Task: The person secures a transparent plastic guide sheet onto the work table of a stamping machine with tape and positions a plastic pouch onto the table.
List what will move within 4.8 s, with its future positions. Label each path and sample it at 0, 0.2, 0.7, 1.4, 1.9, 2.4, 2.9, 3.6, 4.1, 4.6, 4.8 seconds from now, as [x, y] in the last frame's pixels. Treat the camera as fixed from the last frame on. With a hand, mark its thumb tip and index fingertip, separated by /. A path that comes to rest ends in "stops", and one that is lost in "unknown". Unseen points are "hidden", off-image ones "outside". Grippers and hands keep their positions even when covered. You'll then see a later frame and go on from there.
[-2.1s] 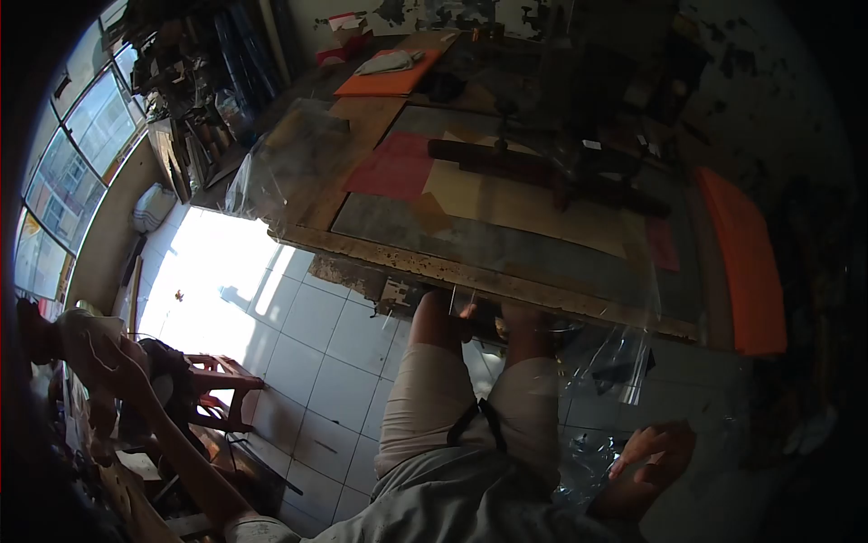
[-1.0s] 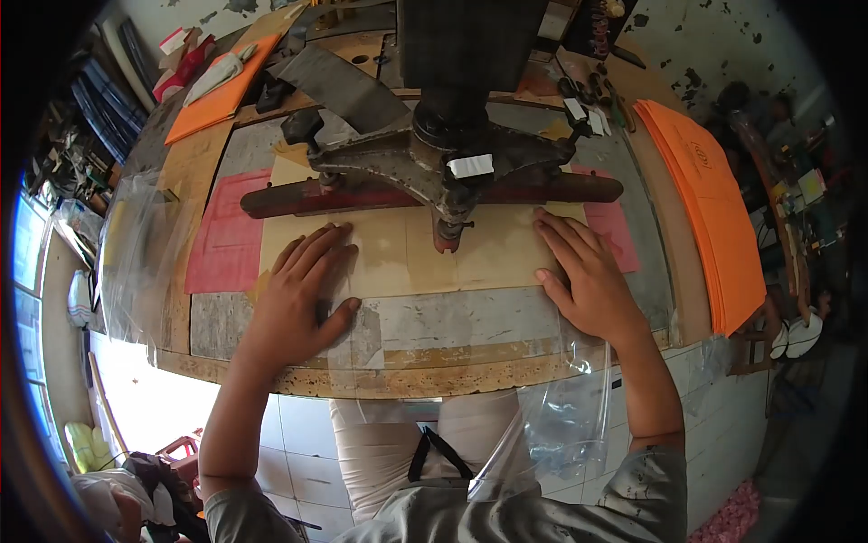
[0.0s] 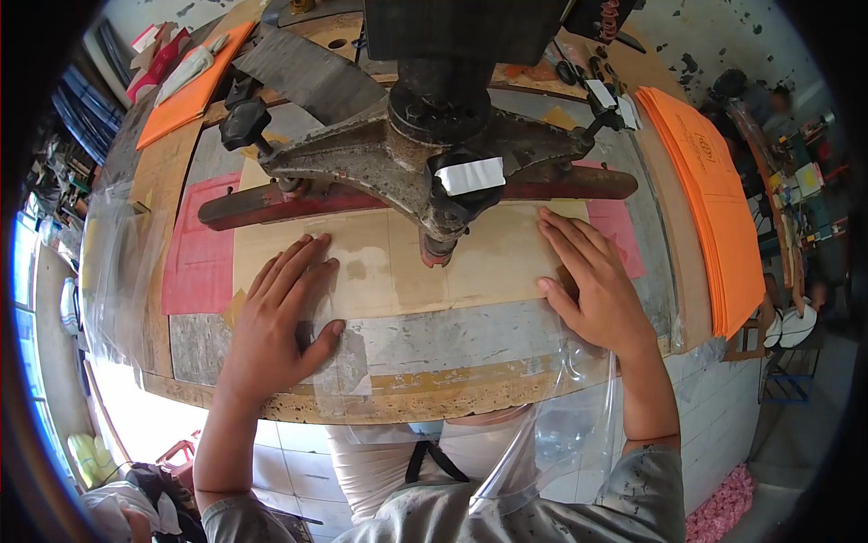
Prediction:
left hand: [334, 328]/[328, 267] [337, 326]/[331, 267] [338, 326]/[333, 264] [330, 326]/[327, 263] [335, 329]/[326, 277] [335, 331]/[321, 266] [336, 332]/[317, 259] [338, 332]/[311, 260] stops

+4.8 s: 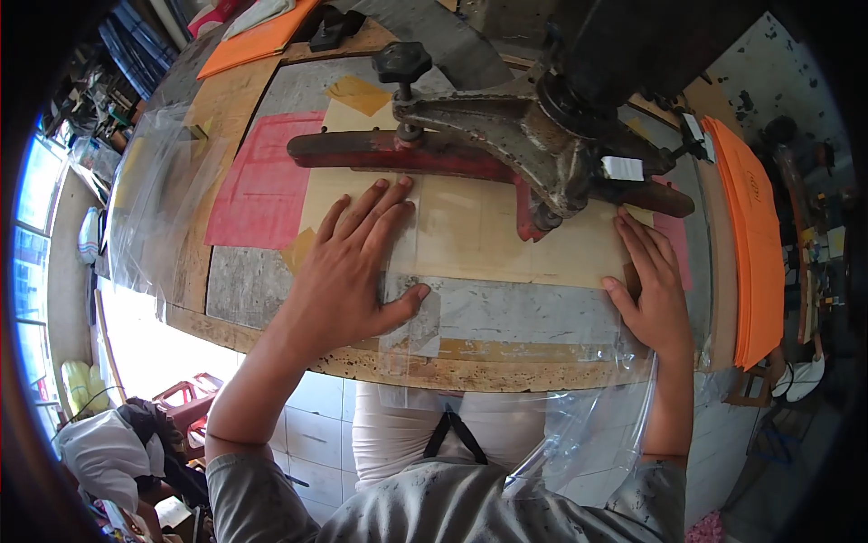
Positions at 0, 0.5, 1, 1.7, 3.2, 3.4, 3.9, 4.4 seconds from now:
clear plastic pouch: [518, 311] [522, 312] [522, 312] [526, 313] [529, 322] [531, 321] [532, 333] [532, 333]
left hand: [416, 287]/[401, 203] [423, 286]/[410, 205] [424, 285]/[409, 207] [417, 292]/[408, 210] [411, 298]/[396, 218] [412, 299]/[397, 219] [382, 319]/[372, 267] [380, 356]/[339, 351]

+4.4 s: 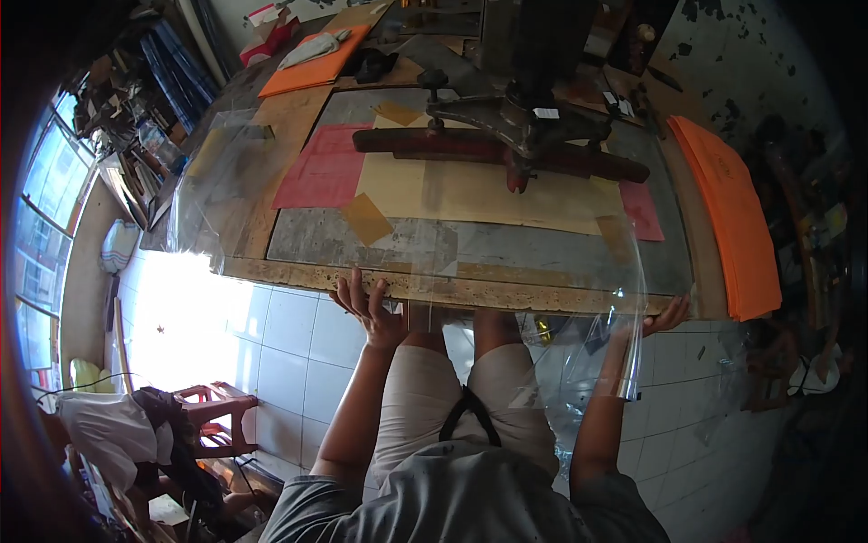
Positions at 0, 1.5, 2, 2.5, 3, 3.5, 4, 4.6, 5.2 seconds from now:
right hand: [654, 323]/[678, 293] [628, 305]/[671, 305] [624, 296]/[673, 305] stops

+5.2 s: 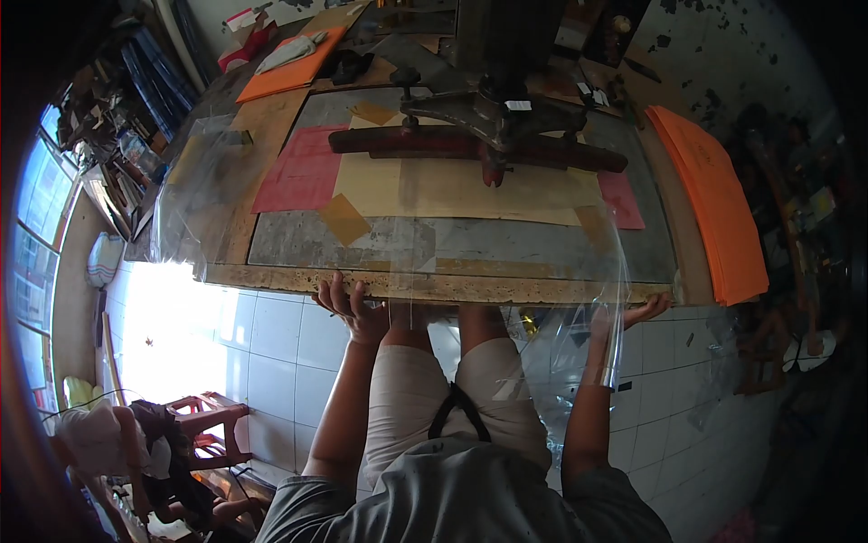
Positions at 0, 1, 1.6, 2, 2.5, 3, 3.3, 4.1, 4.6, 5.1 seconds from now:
clear plastic pouch: [505, 251] [505, 251] [504, 246] [502, 229] [502, 229] [495, 238] [495, 238] [502, 249] [494, 255] [496, 268]
left hand: [396, 294]/[360, 282] [377, 296]/[356, 280] [420, 206]/[428, 177] [424, 192]/[434, 168] [414, 187]/[423, 176] [404, 174]/[394, 169] [404, 175]/[394, 172] [405, 177]/[392, 179] [401, 181]/[390, 182] [409, 203]/[411, 188]
right hand: [608, 285]/[655, 293] [627, 301]/[652, 293] [571, 200]/[564, 181] [568, 200]/[565, 178] [576, 192]/[578, 181] [584, 186]/[597, 191] [580, 195]/[597, 196] [591, 193]/[596, 182] [602, 222]/[581, 203] [601, 230]/[599, 217]

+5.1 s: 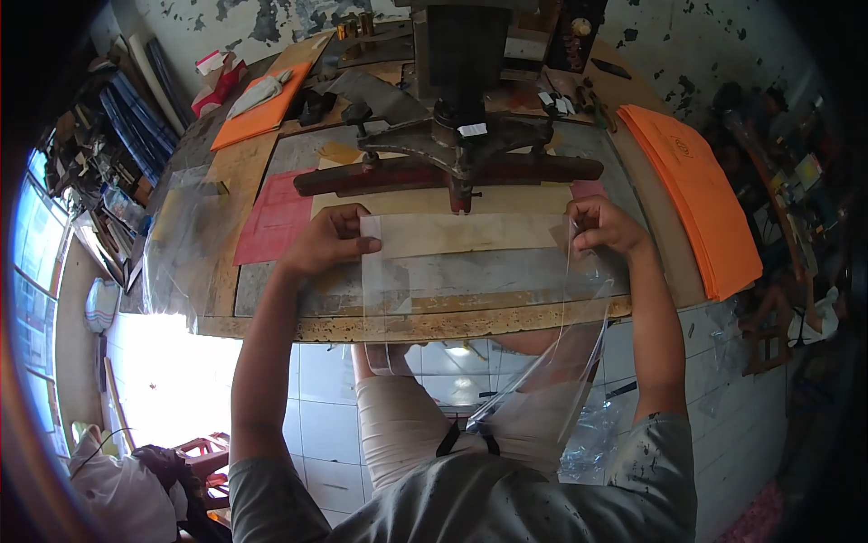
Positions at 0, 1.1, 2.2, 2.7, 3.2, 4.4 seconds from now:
clear plastic pouch: [472, 300] [476, 293] [475, 277] [473, 278] [473, 279] [476, 289]
left hand: [378, 244]/[379, 228] [371, 239]/[367, 236] [367, 235]/[365, 204] [365, 235]/[363, 206] [367, 235]/[367, 208] [366, 239]/[376, 220]
right hand: [578, 246]/[575, 233] [581, 234]/[584, 226] [582, 229]/[587, 222] [581, 229]/[585, 222] [581, 229]/[586, 223] [586, 234]/[591, 225]

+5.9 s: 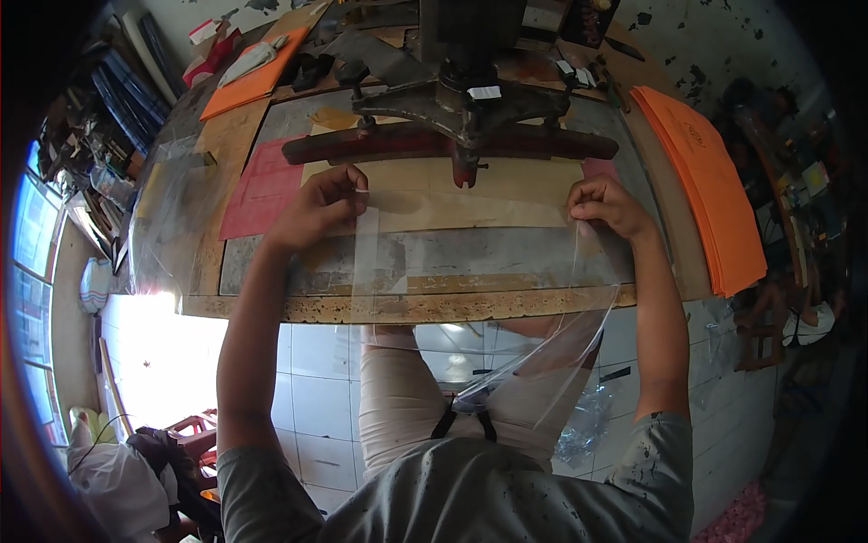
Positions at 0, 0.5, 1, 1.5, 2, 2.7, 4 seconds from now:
right hand: [574, 212]/[573, 216] [574, 184]/[576, 194] [573, 186]/[574, 196] [573, 187]/[573, 196] [574, 187]/[574, 195] [575, 187]/[574, 195] [562, 188]/[566, 195]

